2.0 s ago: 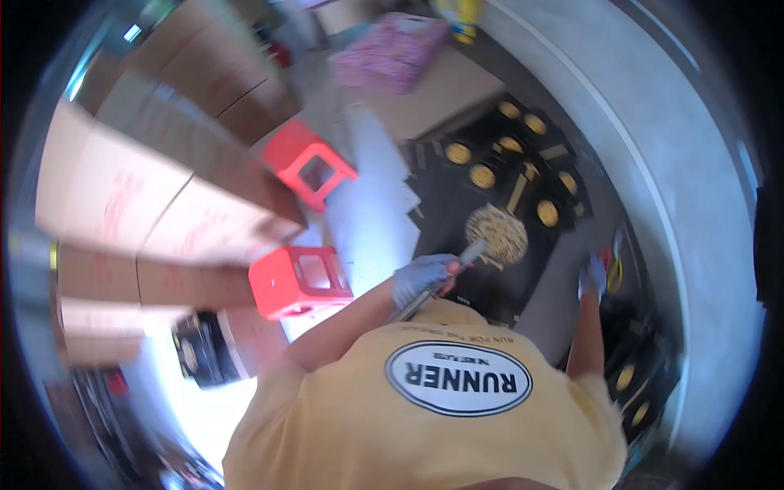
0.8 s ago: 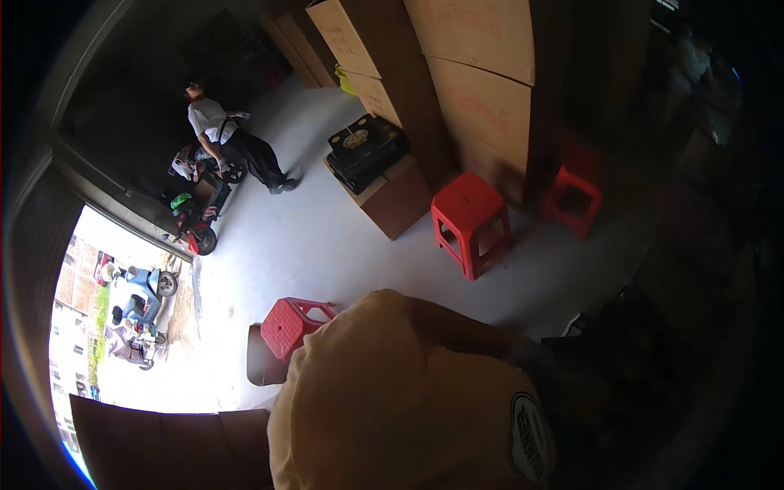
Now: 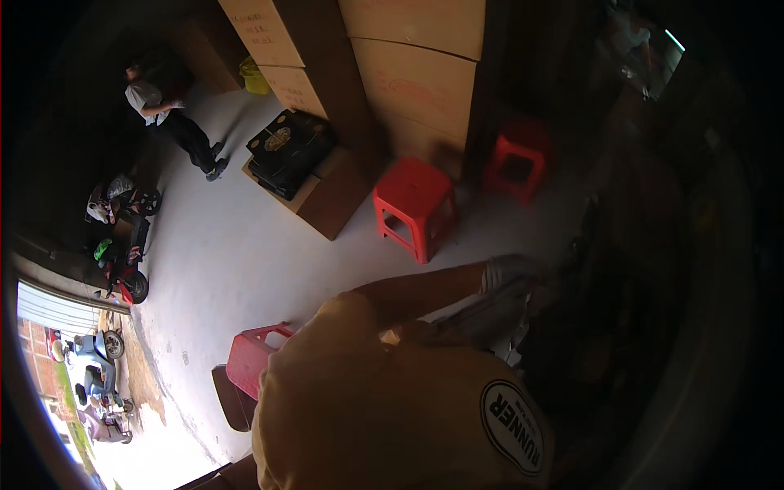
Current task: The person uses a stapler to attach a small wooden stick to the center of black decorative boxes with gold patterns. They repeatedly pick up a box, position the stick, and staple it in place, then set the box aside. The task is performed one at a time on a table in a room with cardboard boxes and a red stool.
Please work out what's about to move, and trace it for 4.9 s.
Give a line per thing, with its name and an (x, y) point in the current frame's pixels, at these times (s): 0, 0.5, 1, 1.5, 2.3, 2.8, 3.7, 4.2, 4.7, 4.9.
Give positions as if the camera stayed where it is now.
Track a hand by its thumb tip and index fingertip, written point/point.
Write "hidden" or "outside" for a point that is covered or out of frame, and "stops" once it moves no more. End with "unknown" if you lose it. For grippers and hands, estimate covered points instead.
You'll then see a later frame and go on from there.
light blue plier stapler: (490, 306) (495, 212) (499, 222) (500, 212) (491, 280) (531, 320) (518, 362) (438, 456) (382, 482) outside
left hand: (537, 265)/(541, 274) (476, 194)/(496, 188) (490, 235)/(517, 232) (495, 228)/(517, 228) (486, 262)/(493, 265) (497, 348)/(505, 332) (532, 359)/(508, 376) (456, 453)/(456, 448) outside outside
right hand: (623, 383)/(628, 381) (528, 267)/(537, 245) (512, 252)/(522, 229) (511, 238)/(519, 217) (547, 321)/(550, 323) (547, 293)/(541, 304) (521, 381)/(509, 366) (429, 441)/(444, 433) (374, 472)/(387, 469) (372, 488)/(382, 476)

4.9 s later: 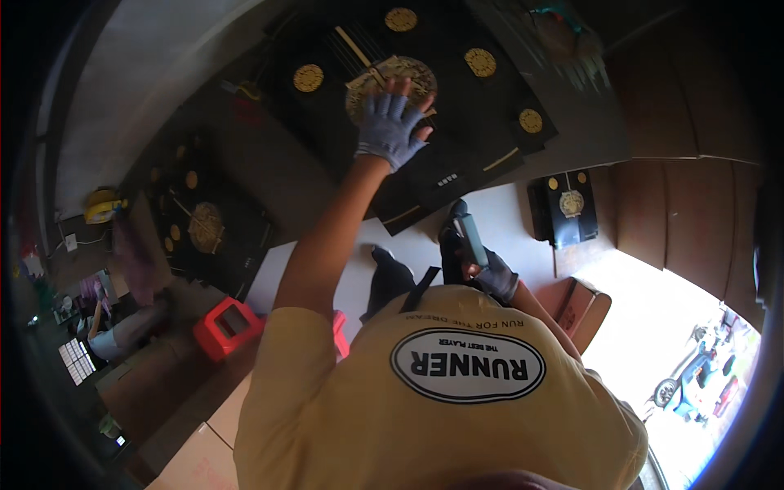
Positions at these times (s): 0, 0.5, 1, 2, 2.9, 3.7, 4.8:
light blue plier stapler: (470, 241) (455, 229) (435, 223) (456, 194) (449, 220) (482, 244) (523, 183)
black paper garment with gold emblem: (392, 98) (417, 123) (423, 131) (428, 152) (385, 120) (219, 201) (206, 208)
black paper garment with gold emblem: hidden hidden hidden hidden hidden (406, 45) (425, 107)
left hand: (428, 129)/(430, 96) (434, 122)/(432, 86) (436, 119)/(434, 85) (425, 144)/(420, 106) (311, 155)/(306, 124) (218, 251)/(202, 261) (429, 130)/(426, 90)
right hand: (466, 270)/(458, 256) (443, 255)/(442, 241) (423, 251)/(422, 235) (439, 231)/(441, 215) (429, 249)/(433, 232) (457, 265)/(461, 244) (502, 199)/(502, 194)

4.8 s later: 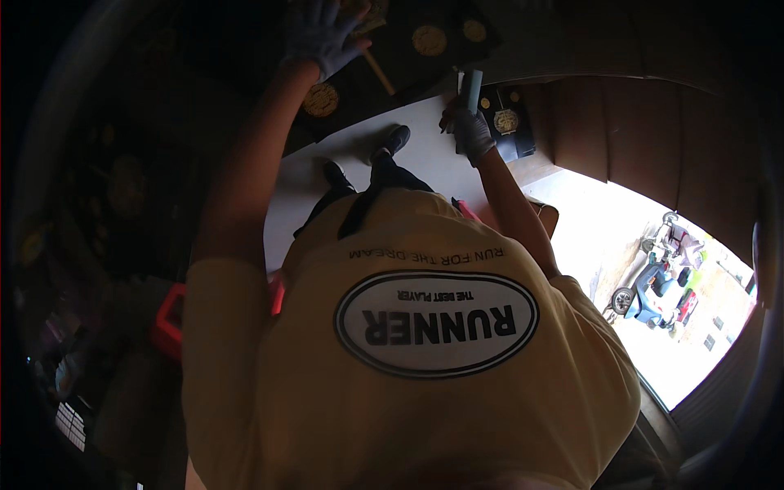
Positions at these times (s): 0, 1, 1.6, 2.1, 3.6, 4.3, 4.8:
light blue plier stapler: (470, 93) (451, 88) (450, 83) (458, 85) outside (437, 98) (404, 115)
black paper garment with gold emblem: (361, 18) (360, 37) hidden hidden (344, 18) (335, 26) (358, 34)
left hand: (365, 43)/(362, 3) (359, 59)/(360, 4) unknown
right hand: (448, 110)/(447, 106) (434, 110)/(437, 99) (440, 102)/(447, 94) (449, 106)/(451, 109) outside (424, 117)/(429, 117) (392, 141)/(394, 135)

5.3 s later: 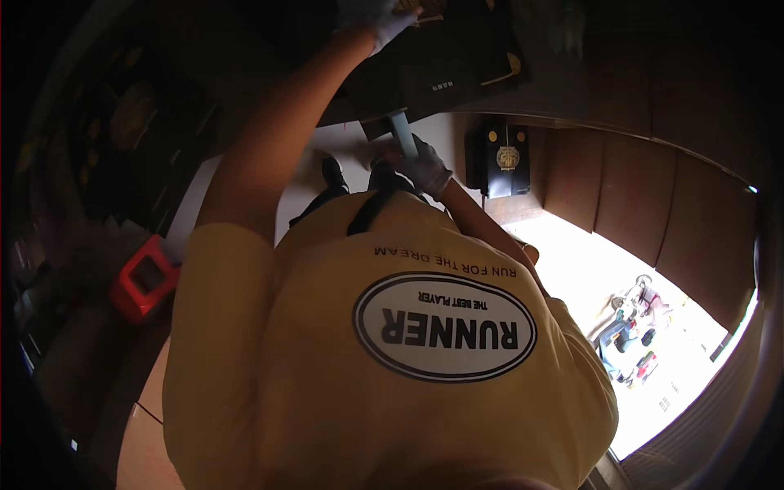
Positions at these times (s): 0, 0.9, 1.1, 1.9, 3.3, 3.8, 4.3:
light blue plier stapler: (403, 135) (446, 162) (440, 163) (479, 106) (540, 57) (483, 121) (461, 101)
black paper garment with gold emblem: (423, 27) (157, 104) (168, 96) stops
black paper garment with gold emblem: hidden outside outside (420, 17) (408, 35) (364, 7) (367, 11)
left hand: (418, 11)/outside (212, 52)/(181, 34) outside (417, 65)/(428, 29) (412, 79)/(429, 59) (398, 44)/outside (410, 37)/outside
right hand: (386, 157)/(393, 150) (424, 182)/(425, 179) (421, 187)/(417, 176) (465, 120)/(468, 121) (519, 73)/(516, 74) (462, 135)/(464, 127) (446, 114)/(448, 121)

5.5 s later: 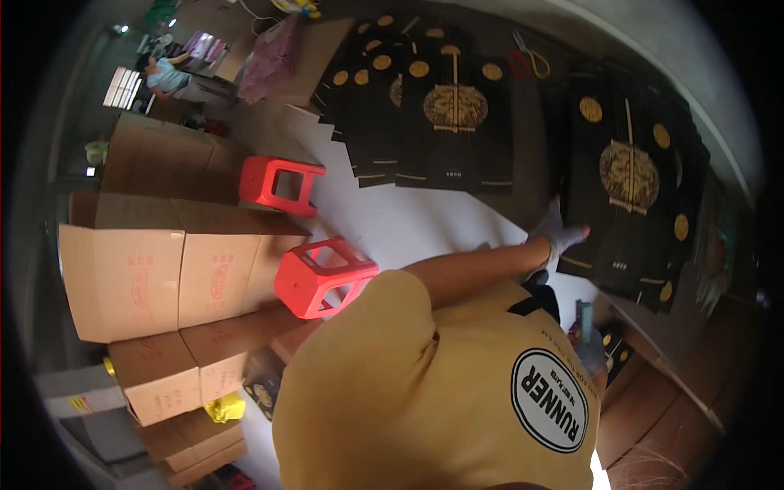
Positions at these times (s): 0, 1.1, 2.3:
light blue plier stapler: (584, 322) (668, 175) (668, 175)
black paper garment with gold emblem: (628, 178) (446, 108) (413, 109)
left hand: (586, 228)/(557, 193) (390, 145)/(368, 136) (371, 75)/(354, 72)
right hand: (574, 335)/(576, 328) (537, 137)/(557, 133) (437, 127)/(467, 129)

